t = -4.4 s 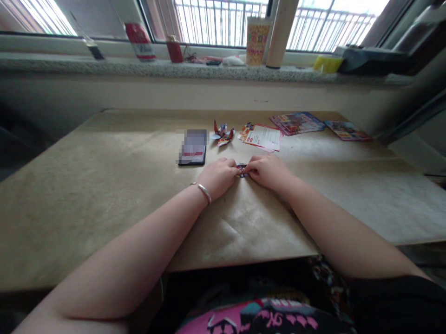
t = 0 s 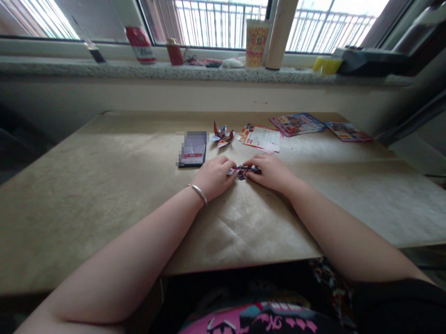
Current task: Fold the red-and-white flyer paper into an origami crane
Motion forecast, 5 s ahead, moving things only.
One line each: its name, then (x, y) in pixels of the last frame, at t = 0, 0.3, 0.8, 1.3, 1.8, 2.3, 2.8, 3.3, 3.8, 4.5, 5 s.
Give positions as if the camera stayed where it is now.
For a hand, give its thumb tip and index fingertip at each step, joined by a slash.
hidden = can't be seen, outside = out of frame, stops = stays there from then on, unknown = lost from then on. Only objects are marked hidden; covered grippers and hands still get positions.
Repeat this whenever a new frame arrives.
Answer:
left hand: (236, 175)/(235, 170) (237, 176)/(236, 168) (236, 179)/(237, 171) (236, 178)/(239, 164) (233, 176)/(237, 174) (236, 177)/(238, 175) (236, 178)/(238, 179) (237, 179)/(238, 179) (236, 178)/(236, 177) (237, 177)/(235, 178) (233, 173)/(234, 173)

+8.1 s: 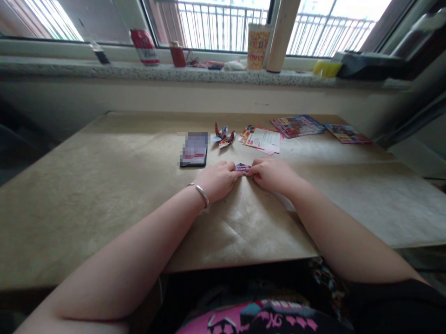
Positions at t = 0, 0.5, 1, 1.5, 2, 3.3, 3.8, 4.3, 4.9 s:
folded flyer paper: (242, 170) (243, 170) (244, 170) (244, 170) (244, 166) (247, 172) (246, 178) (241, 175) (240, 176)
left hand: (233, 180)/(241, 178) (232, 181)/(240, 179) (232, 181)/(240, 179) (233, 181)/(241, 178) (232, 182)/(243, 175) (235, 179)/(242, 176) (238, 179)/(240, 176) (244, 189)/(240, 174) (235, 177)/(236, 174)
right hand: (254, 174)/(247, 177) (257, 176)/(249, 178) (258, 175)/(251, 178) (257, 175)/(252, 178) (250, 174)/(244, 171) (254, 167)/(247, 167) (255, 173)/(245, 174) (247, 179)/(243, 175) (245, 179)/(243, 177)

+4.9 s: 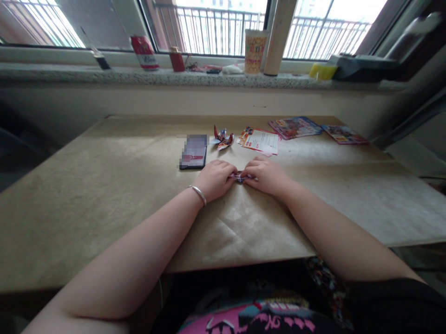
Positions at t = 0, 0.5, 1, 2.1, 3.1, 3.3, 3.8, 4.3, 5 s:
left hand: (234, 178)/(235, 175) (236, 179)/(236, 180) (235, 176)/(236, 178) (234, 179)/(239, 179) (236, 179)/(238, 181) (235, 179)/(238, 181) (235, 180)/(232, 183) stops
right hand: (244, 181)/(242, 179) (244, 180)/(241, 181) (245, 177)/(243, 179) (247, 179)/(243, 180) (250, 178)/(243, 179) (250, 178)/(243, 180) (252, 178)/(245, 180) stops

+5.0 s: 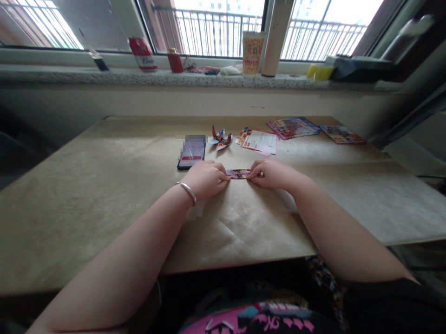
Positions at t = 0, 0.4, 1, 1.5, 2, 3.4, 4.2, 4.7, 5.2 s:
left hand: (228, 180)/(227, 183) (231, 179)/(231, 179) (235, 180)/(237, 177) (235, 178)/(237, 176) (234, 172)/(236, 175) (236, 174)/(236, 173) (235, 177)/(233, 178) stops
right hand: (252, 180)/(247, 181) (251, 179)/(247, 181) (245, 176)/(243, 177) (243, 177)/(242, 175) (242, 169)/(240, 172) (243, 173)/(244, 173) (242, 177)/(242, 176) (241, 175)/(242, 176) (246, 175)/(246, 177)

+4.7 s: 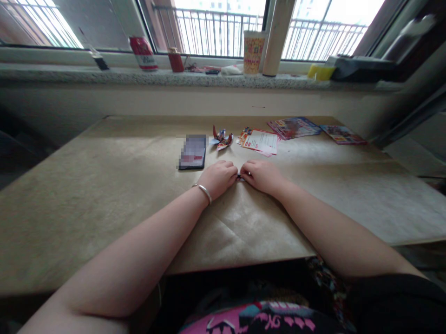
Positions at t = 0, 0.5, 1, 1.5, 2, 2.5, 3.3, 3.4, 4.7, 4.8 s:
right hand: (242, 175)/(243, 176) (247, 175)/(247, 177) (250, 175)/(249, 176) (253, 175)/(253, 177) (250, 175)/(251, 178) (248, 177)/(248, 175) (252, 174)/(251, 175) (251, 174)/(251, 174) (247, 169)/(246, 173) (246, 172)/(246, 174)

